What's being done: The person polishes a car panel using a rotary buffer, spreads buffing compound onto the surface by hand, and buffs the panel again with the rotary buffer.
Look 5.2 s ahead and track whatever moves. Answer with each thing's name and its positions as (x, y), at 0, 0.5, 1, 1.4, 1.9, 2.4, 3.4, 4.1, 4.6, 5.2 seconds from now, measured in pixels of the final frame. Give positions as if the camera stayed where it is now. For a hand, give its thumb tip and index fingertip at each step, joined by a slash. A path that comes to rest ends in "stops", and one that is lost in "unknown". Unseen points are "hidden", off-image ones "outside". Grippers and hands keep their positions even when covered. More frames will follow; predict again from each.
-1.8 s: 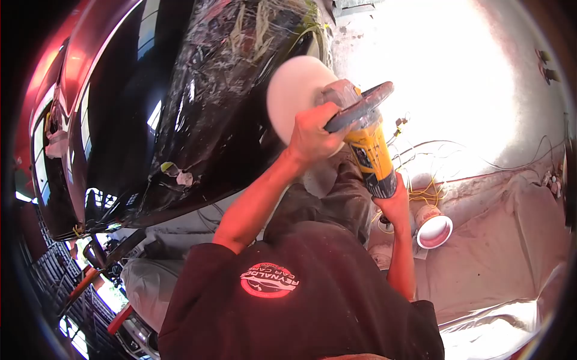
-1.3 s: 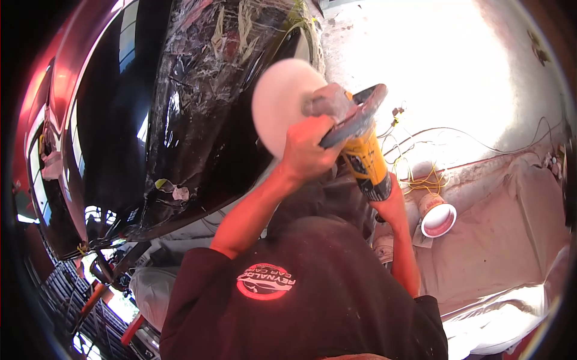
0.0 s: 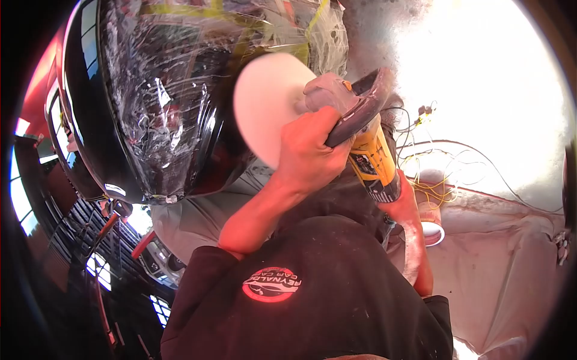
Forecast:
yellow rotary buffer with white pad: (353, 126) (363, 131) (368, 124) (376, 112) (387, 113) (377, 120) (362, 129) (359, 134) (338, 140) (333, 134)
left hand: (351, 128)/(342, 120) (366, 115)/(359, 110) (377, 115)/(369, 103) (379, 86)/(370, 80) (390, 77)/(374, 70) (381, 87)/(372, 82) (376, 106)/(365, 100) (369, 111)/(358, 102) (338, 153)/(332, 142) (321, 163)/(309, 157)
right hand: (378, 200)/(386, 171) (379, 198)/(384, 171) (378, 200)/(381, 169) (400, 179)/(394, 155) (414, 180)/(405, 151) (395, 174)/(389, 155) (368, 191)/(365, 171) (363, 198)/(363, 181) (355, 212)/(365, 183) (350, 207)/(365, 184)

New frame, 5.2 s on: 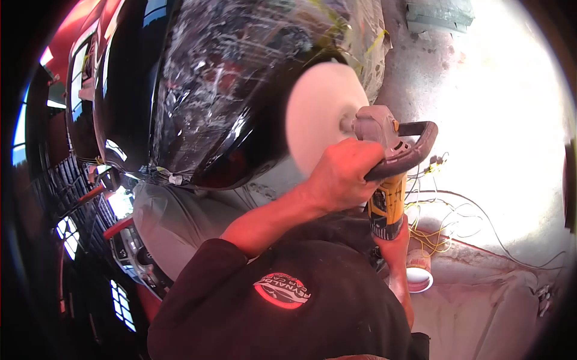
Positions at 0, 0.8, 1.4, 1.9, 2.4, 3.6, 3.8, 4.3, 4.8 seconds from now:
yellow rotary buffer with white pad: (383, 153) (340, 183) (349, 179) (340, 225) (437, 110) (409, 98) (400, 103) (370, 139) (267, 219)
left hand: (382, 172)/(377, 162) (294, 212)/(278, 202) (310, 216)/(293, 204) (301, 268)/(295, 252) (453, 157)/(441, 138) (434, 123)/(421, 117) (427, 124)/(414, 119) (391, 156)/(378, 142) (260, 225)/(262, 215)
right hand: (373, 234)/(392, 212) (377, 261)/(403, 235) (390, 262)/(413, 232) (357, 285)/(382, 261) (495, 86)/(494, 63) outside outside outside/(447, 1) (374, 157)/(359, 164)

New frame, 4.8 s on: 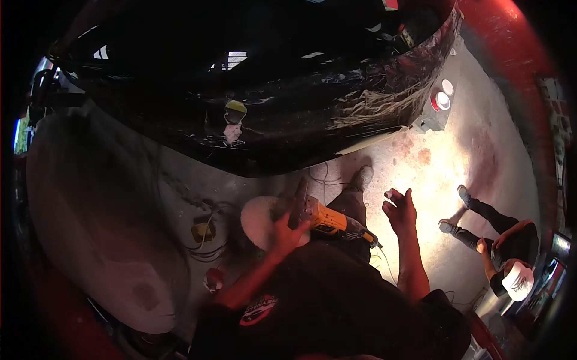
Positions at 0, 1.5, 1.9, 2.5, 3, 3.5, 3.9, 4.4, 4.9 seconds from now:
yellow rotary buffer with white pad: (316, 216) (207, 200) (214, 211) (199, 195) (179, 186) (189, 200) (203, 209) (201, 204) (191, 193)
left hand: (309, 221)/(302, 212) (191, 187)/(187, 184) (201, 199)/(196, 196) (187, 186)/(183, 183) (169, 177)/(167, 172) (177, 193)/(174, 188) (189, 204)/(185, 199) (190, 201)/(184, 197) (179, 189)/(176, 186)
right hand: (410, 190)/(391, 191) (288, 205)/(288, 189) (278, 208)/(280, 191) (234, 179)/(267, 176) (220, 190)/(237, 185) (276, 196)/(284, 190) (284, 196)/(285, 185) (275, 186)/(285, 180) (242, 195)/(265, 188)

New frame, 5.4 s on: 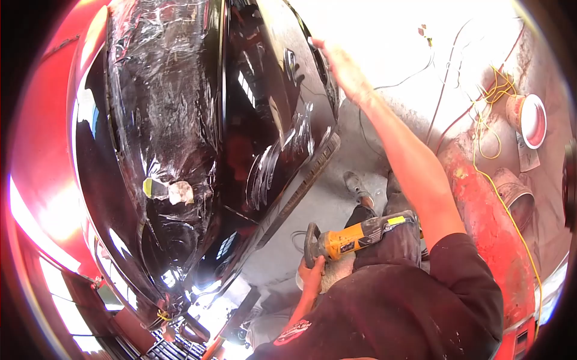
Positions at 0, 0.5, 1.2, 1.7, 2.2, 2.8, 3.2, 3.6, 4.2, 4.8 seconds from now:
yellow rotary buffer with white pad: (334, 244) (337, 241) (320, 255) (321, 258) (330, 253) (340, 247) (348, 244) (351, 244) (331, 257) (292, 294)
left hand: (322, 257)/(318, 261) (328, 253)/(322, 258) (313, 267)/(308, 268) (311, 271)/(306, 271) (318, 267)/(312, 268) (327, 260)/(321, 263) (338, 258)/(332, 262) (342, 258)/(336, 263) (331, 265)/(322, 255) (311, 309)/(305, 300)
right hand: (316, 49)/(300, 60) (318, 145)/(313, 119) (283, 235)/(294, 207) (333, 172)/(327, 158) (345, 145)/(338, 134) (321, 75)/(316, 65) (294, 44)/(283, 47) (240, 38)/(235, 25) (277, 143)/(268, 105) (283, 213)/(303, 190)

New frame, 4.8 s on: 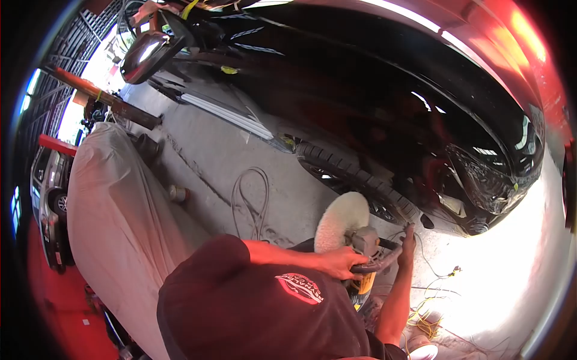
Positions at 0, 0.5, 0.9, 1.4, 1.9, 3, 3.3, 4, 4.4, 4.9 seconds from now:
yellow rotary buffer with white pad: (363, 254) (378, 276) (369, 282) (383, 280) (380, 272) (394, 274) (386, 272) (429, 283) (447, 281) (459, 280)
left hand: (360, 279)/(362, 269) (363, 302)/(369, 293) (362, 299)/(365, 288) (385, 288)/(388, 280) (389, 285)/(389, 277) (405, 292)/(412, 286) (396, 288)/(402, 281) (438, 286)/(440, 279) (453, 281)/(454, 274) (469, 275)/(467, 269)
right hand: (414, 225)/(407, 226) (392, 251)/(385, 246) (337, 310)/(338, 296) (325, 301)/(353, 296) (327, 292)/(347, 284) (338, 285)/(356, 279) (331, 288)/(350, 281) (369, 319)/(390, 315) (388, 326)/(412, 320) (405, 328)/(427, 321)

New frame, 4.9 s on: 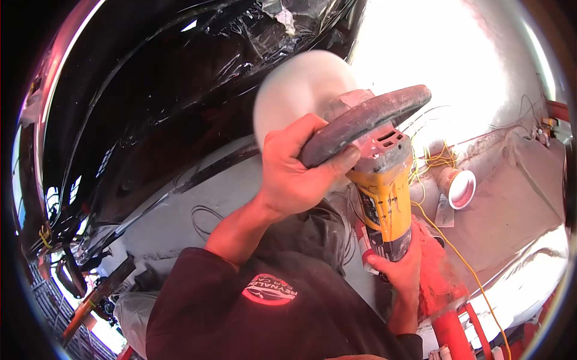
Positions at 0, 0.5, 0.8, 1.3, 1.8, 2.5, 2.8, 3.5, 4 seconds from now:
yellow rotary buffer with white pad: (371, 148) (378, 140) (410, 108) (421, 101) (435, 67) (445, 9) (444, 1) (443, 16) (445, 4)
left hand: (352, 150)/(338, 146) (359, 146)/(341, 140) (399, 101)/(388, 92) (421, 97)/(406, 90) (432, 57)/(418, 50) outside outside (446, 7)/outside outside
right hand: (368, 257)/(400, 214) (379, 259)/(411, 214) (418, 229)/(439, 186) (447, 209)/(456, 168) (485, 179)/(487, 130) (511, 100)/(503, 70) (507, 81)/(502, 62) (521, 109)/(504, 71) (510, 88)/(501, 64)

